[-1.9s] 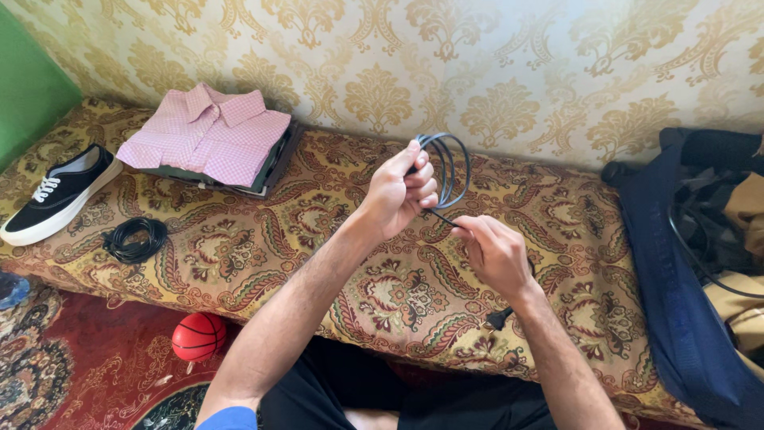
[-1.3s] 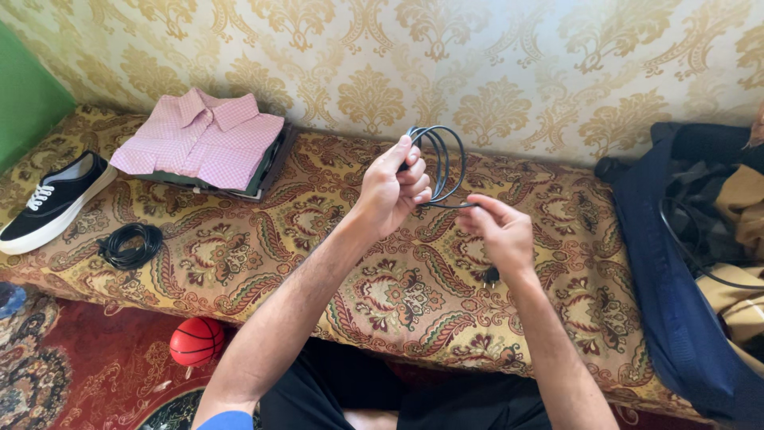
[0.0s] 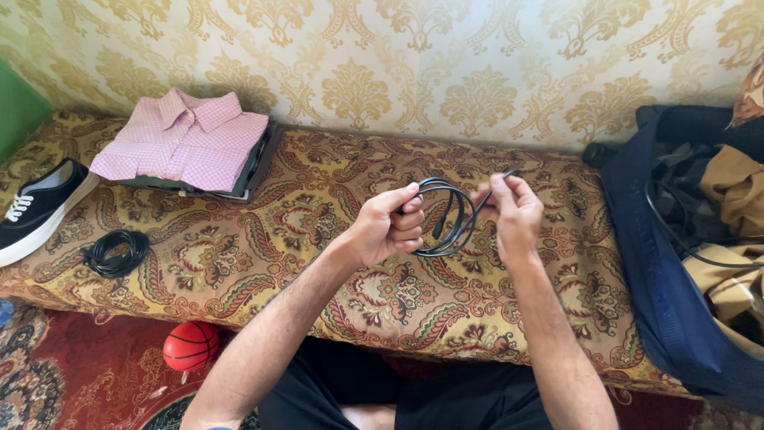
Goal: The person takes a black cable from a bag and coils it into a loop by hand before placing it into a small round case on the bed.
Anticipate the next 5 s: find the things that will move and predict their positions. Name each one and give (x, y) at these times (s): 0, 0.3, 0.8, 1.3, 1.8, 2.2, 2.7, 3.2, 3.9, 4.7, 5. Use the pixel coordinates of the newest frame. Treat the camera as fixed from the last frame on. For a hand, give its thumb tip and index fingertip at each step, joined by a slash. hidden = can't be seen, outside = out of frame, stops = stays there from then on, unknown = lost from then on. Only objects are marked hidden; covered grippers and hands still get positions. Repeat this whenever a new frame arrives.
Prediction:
black power cable: (442, 217) (444, 223) (439, 226) (443, 236) (447, 251) (444, 280) (436, 282) (437, 272) (439, 253) (435, 249) (434, 245)
left hand: (412, 183)/(403, 209) (418, 188)/(407, 213) (419, 192)/(411, 215) (420, 200)/(414, 222) (420, 216)/(431, 235) (449, 226)/(443, 230) (448, 227)/(458, 226) (440, 226)/(452, 218) (436, 252)/(434, 255) (417, 207)/(411, 234) (419, 203)/(417, 231)
right hand: (498, 177)/(492, 175) (456, 209)/(475, 164) (452, 215)/(468, 170) (457, 211)/(457, 177) (467, 205)/(451, 194) (479, 202)/(427, 220) (474, 200)/(440, 235) (463, 213)/(441, 236) (465, 212)/(459, 211) (469, 205)/(435, 231) (461, 205)/(468, 236)

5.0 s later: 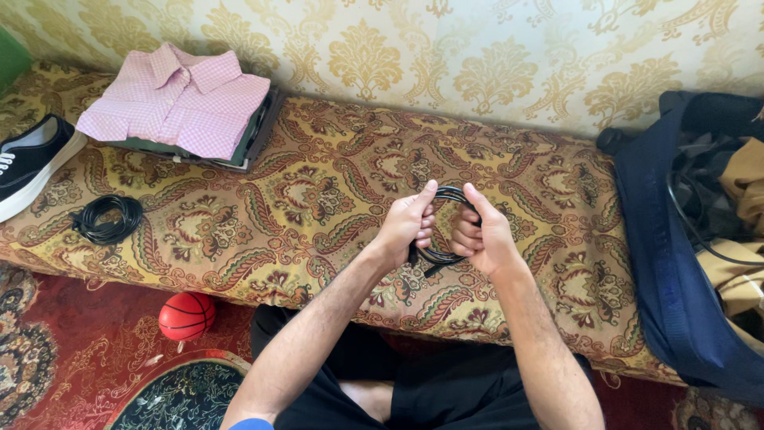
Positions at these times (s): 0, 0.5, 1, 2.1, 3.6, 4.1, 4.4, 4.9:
black power cable: (443, 226) (441, 221) (435, 207) (341, 213) (139, 211) (132, 214) (124, 211) (126, 214)
left hand: (430, 182)/(426, 211) (421, 184)/(418, 213) (404, 183)/(424, 196) (295, 208)/(317, 209) (91, 198)/(113, 203) (86, 205)/(85, 197) (96, 207)/(86, 192) (122, 219)/(89, 206)
right hand: (473, 185)/(479, 218) (475, 182)/(478, 217) (475, 170)/(474, 203) (377, 165)/(376, 198) (155, 182)/(169, 205) (144, 194)/(154, 178) (141, 187)/(142, 176) (148, 196)/(147, 187)

